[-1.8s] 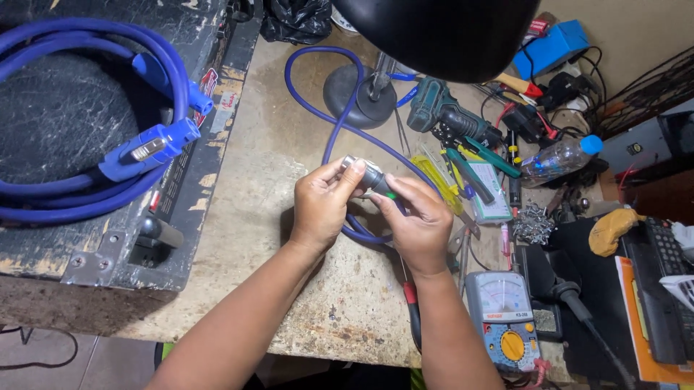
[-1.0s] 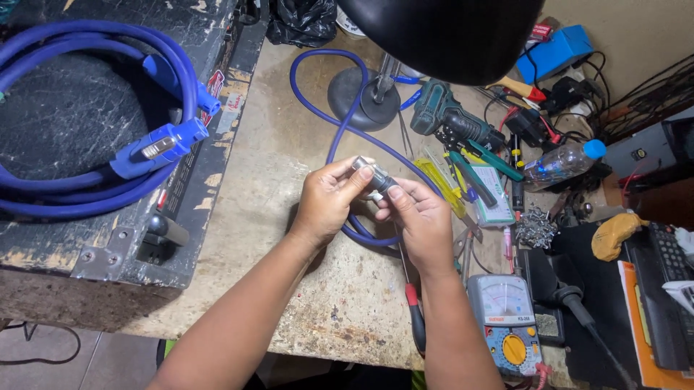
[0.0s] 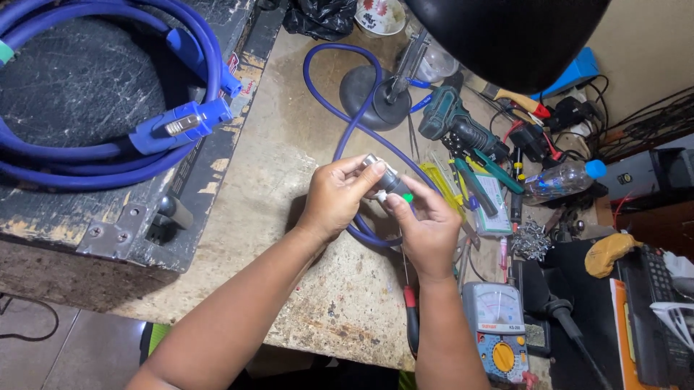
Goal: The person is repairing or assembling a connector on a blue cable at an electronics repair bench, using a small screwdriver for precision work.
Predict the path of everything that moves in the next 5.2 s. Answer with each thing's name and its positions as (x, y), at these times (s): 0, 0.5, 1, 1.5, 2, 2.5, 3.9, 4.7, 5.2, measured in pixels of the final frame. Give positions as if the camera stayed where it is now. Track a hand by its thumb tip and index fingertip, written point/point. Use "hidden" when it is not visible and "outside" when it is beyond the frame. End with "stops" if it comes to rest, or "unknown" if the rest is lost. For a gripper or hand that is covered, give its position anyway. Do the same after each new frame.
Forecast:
blue cable with green-ringed XLR connector: (390, 180) (393, 183) (326, 273) (268, 381) (284, 239) (282, 212) (282, 214) (289, 275) (294, 301)
left hand: (385, 165)/(382, 157) (388, 171)/(391, 154) (304, 277)/(301, 254) outside/(239, 375) (275, 274)/(256, 240) (281, 233)/(264, 210) (280, 240)/(266, 219) (282, 290)/(277, 261) (284, 312)/(285, 292)
right hand: (392, 195)/(406, 174) (416, 186)/(390, 205) (344, 284)/(336, 255) (282, 356)/(284, 351) (295, 218)/(297, 216) (290, 191)/(296, 193) (290, 203)/(288, 185) (298, 288)/(289, 260) (302, 314)/(295, 297)

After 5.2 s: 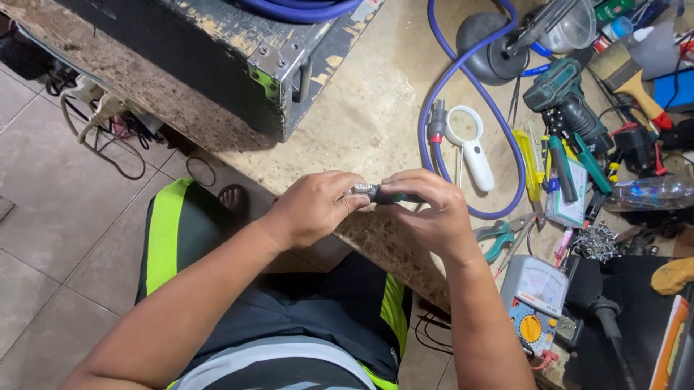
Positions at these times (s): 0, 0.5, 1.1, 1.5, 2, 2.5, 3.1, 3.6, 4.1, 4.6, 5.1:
blue cable with green-ringed XLR connector: (377, 194) (381, 194) (378, 194) (376, 197) (375, 197) (373, 196) (368, 196) (368, 197) (372, 207) stops
left hand: (367, 199)/(369, 186) (368, 201)/(371, 184) (363, 198)/(363, 198) (364, 203)/(373, 181) (359, 202)/(369, 182) (358, 203)/(365, 182) (353, 200)/(359, 184) (358, 204)/(361, 185) (371, 221)/(362, 215) (376, 228)/(369, 215) (373, 227)/(369, 203)
right hand: (380, 206)/(382, 188) (379, 204)/(384, 181) (381, 202)/(381, 186) (387, 193)/(387, 200) (374, 200)/(374, 191) (370, 205)/(375, 191) (359, 210)/(366, 187) (365, 202)/(373, 204) (385, 213)/(366, 186) (401, 204)/(372, 189) (387, 203)/(373, 189)

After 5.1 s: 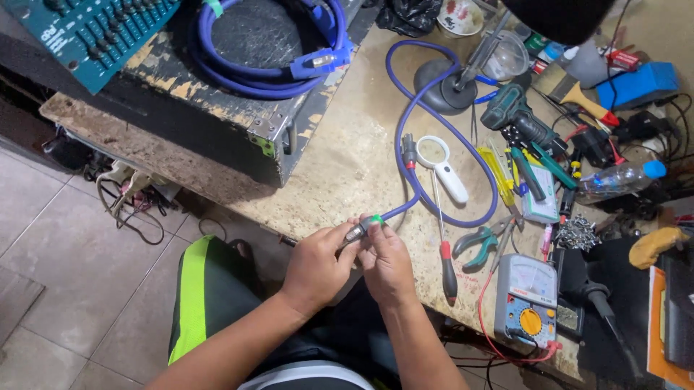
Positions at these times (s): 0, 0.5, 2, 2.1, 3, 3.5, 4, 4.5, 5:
blue cable with green-ringed XLR connector: (363, 227) (362, 222) (378, 227) (379, 225) (386, 236) (380, 223) (370, 223) (370, 219) (380, 224)
left hand: (363, 242)/(357, 223) (349, 241)/(350, 217) (374, 238)/(372, 250) (369, 229)/(371, 248) (381, 245)/(376, 260) (375, 237)/(372, 249) (355, 242)/(360, 230) (368, 233)/(367, 246) (377, 237)/(374, 254)
right hand: (373, 222)/(361, 213) (370, 217)/(359, 209) (394, 222)/(369, 202) (390, 226)/(364, 206) (401, 232)/(375, 230) (393, 223)/(370, 206) (378, 217)/(366, 206) (380, 216)/(360, 204) (392, 227)/(368, 210)

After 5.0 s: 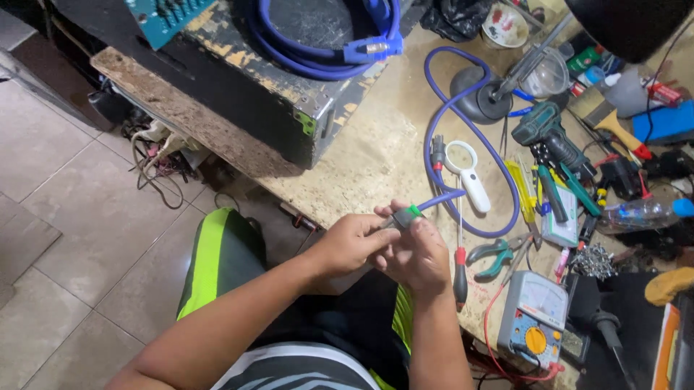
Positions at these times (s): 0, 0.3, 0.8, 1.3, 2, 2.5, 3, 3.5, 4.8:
blue cable with green-ringed XLR connector: (402, 218) (392, 210) (394, 207) (405, 205) (393, 204) (392, 204) (393, 211) (395, 205) (389, 206)
left hand: (397, 230)/(392, 246) (391, 224)/(386, 244) (386, 223)/(390, 206) (398, 220)/(392, 245) (394, 218)/(387, 233) (391, 221)/(388, 211) (394, 225)/(390, 216) (389, 213)/(388, 233) (390, 216)/(385, 206)
right hand: (415, 222)/(393, 203) (409, 211)/(389, 199) (409, 205)/(392, 192) (422, 207)/(396, 186) (405, 202)/(387, 195) (401, 204)/(389, 193) (400, 208)/(389, 200) (406, 205)/(386, 192) (400, 205)/(388, 192)

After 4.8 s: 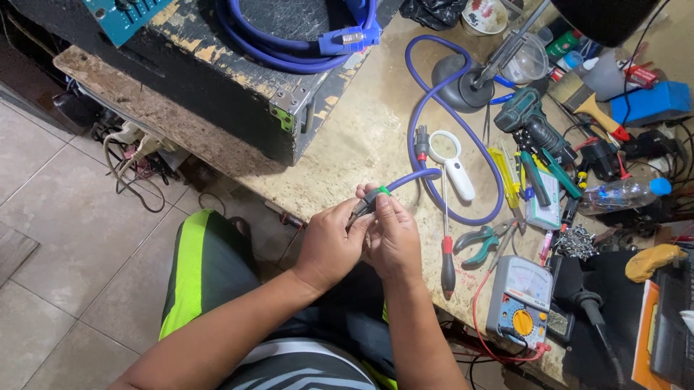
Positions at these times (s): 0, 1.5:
blue cable with green-ringed XLR connector: (370, 199) (388, 214)
left hand: (371, 210)/(366, 199) (388, 227)/(389, 202)
right hand: (381, 198)/(369, 185) (401, 214)/(378, 204)

